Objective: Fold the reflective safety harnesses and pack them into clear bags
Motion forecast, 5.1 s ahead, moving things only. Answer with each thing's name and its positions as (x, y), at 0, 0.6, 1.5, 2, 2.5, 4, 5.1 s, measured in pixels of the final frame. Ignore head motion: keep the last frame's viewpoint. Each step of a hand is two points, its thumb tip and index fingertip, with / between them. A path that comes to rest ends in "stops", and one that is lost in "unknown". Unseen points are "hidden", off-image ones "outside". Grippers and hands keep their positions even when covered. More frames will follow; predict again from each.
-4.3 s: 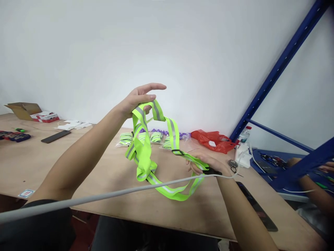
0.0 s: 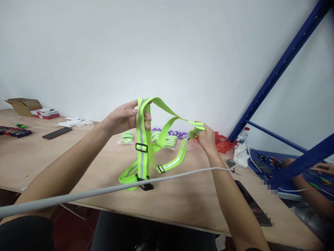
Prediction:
neon yellow reflective safety harness: (156, 145) (161, 135) (153, 148) (156, 148) (161, 148) (160, 170) (159, 175)
left hand: (139, 111)/(150, 106) (163, 89)/(153, 93) (137, 98)/(125, 105) (131, 117)/(123, 117) (113, 112)/(117, 112) (130, 141)/(127, 139) (138, 191)/(137, 188)
right hand: (198, 128)/(193, 123) (201, 150)/(188, 151) (207, 137)/(199, 128) (198, 144)/(196, 129) (226, 133)/(219, 123) (196, 159)/(197, 154) (192, 197)/(190, 195)

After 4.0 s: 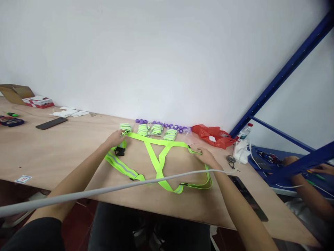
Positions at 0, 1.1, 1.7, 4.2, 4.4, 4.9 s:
neon yellow reflective safety harness: (159, 164) (157, 169) (159, 171) (152, 176) (149, 167) (155, 165)
left hand: (128, 134)/(125, 132) (136, 185)/(135, 182) (135, 184)/(140, 177) (187, 216)/(189, 210) (165, 215)/(161, 216) (109, 128)/(114, 130)
right hand: (195, 154)/(196, 149) (190, 191)/(189, 190) (204, 177)/(202, 173) (130, 162)/(123, 162) (155, 138)/(148, 134) (194, 130)/(185, 115)

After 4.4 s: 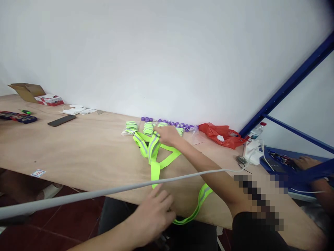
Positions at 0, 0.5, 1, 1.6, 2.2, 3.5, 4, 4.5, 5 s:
neon yellow reflective safety harness: (157, 166) (165, 165) (164, 151) (173, 151) (170, 150) (183, 152) (195, 159) (198, 156) (194, 148)
left hand: (174, 216)/(170, 217) (119, 126)/(124, 128) (141, 106)/(135, 92) (131, 127)/(138, 123) (133, 124)/(129, 124) (154, 111)/(148, 105) (169, 82)/(162, 85) (210, 88)/(199, 85) (200, 84)/(195, 90)
right hand: (162, 137)/(155, 132) (207, 130)/(197, 114) (239, 127)/(207, 116) (219, 128)/(213, 119) (218, 132)/(213, 126) (249, 122)/(230, 127) (253, 114)/(239, 107) (248, 97)/(228, 98) (238, 97)/(220, 91)

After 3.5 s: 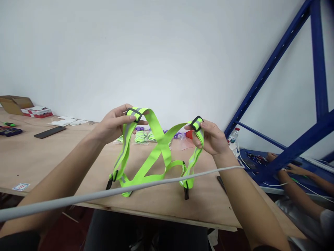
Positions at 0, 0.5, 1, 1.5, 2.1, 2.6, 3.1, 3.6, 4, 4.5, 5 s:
neon yellow reflective safety harness: (161, 148) (167, 150) (169, 148) (169, 144) (166, 150) (162, 155) (159, 155) (161, 154) (162, 155) (157, 152) (162, 145)
left hand: (139, 118)/(135, 114) (146, 99)/(143, 100) (170, 103)/(167, 100) (165, 100)/(167, 103) (179, 111)/(177, 115) (176, 109)/(176, 116) (165, 109)/(169, 112) (163, 106)/(173, 104) (165, 110)/(174, 103) (172, 113)/(176, 100) (179, 110)/(170, 77)
right hand: (200, 124)/(194, 128) (198, 118)/(194, 114) (195, 108)/(188, 109) (192, 108)/(184, 104) (176, 114)/(177, 112) (173, 123)/(170, 121) (176, 122)/(173, 124) (172, 126)/(170, 115) (169, 129)/(165, 124) (168, 134)/(168, 123) (156, 153)/(157, 145)

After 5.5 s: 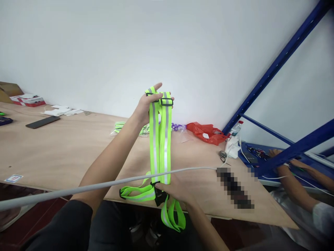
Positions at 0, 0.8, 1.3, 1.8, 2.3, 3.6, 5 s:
neon yellow reflective safety harness: (161, 153) (160, 162) (160, 156) (158, 155) (156, 157) (158, 160) (158, 162)
right hand: (155, 184)/(152, 175) (158, 174)/(155, 164) (178, 175)/(175, 172) (167, 188)/(161, 178) (181, 185)/(175, 181) (199, 169)/(196, 161) (194, 182)/(191, 179)

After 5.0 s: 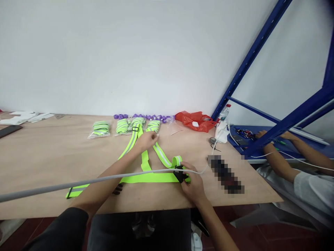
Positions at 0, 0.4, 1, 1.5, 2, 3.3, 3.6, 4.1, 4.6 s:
left hand: (161, 140)/(159, 141) (154, 131)/(153, 131) (159, 121)/(156, 121) (156, 140)/(149, 145) (109, 193)/(119, 182) (114, 206)/(118, 185) (112, 197)/(116, 177) (136, 185)/(134, 169) (137, 186)/(134, 170)
right hand: (184, 177)/(181, 174) (183, 179)/(178, 179) (185, 183)/(173, 173) (180, 174)/(173, 166) (175, 183)/(169, 171) (179, 177)/(177, 165) (179, 176)/(178, 163) (167, 180)/(167, 166) (164, 184)/(165, 170)

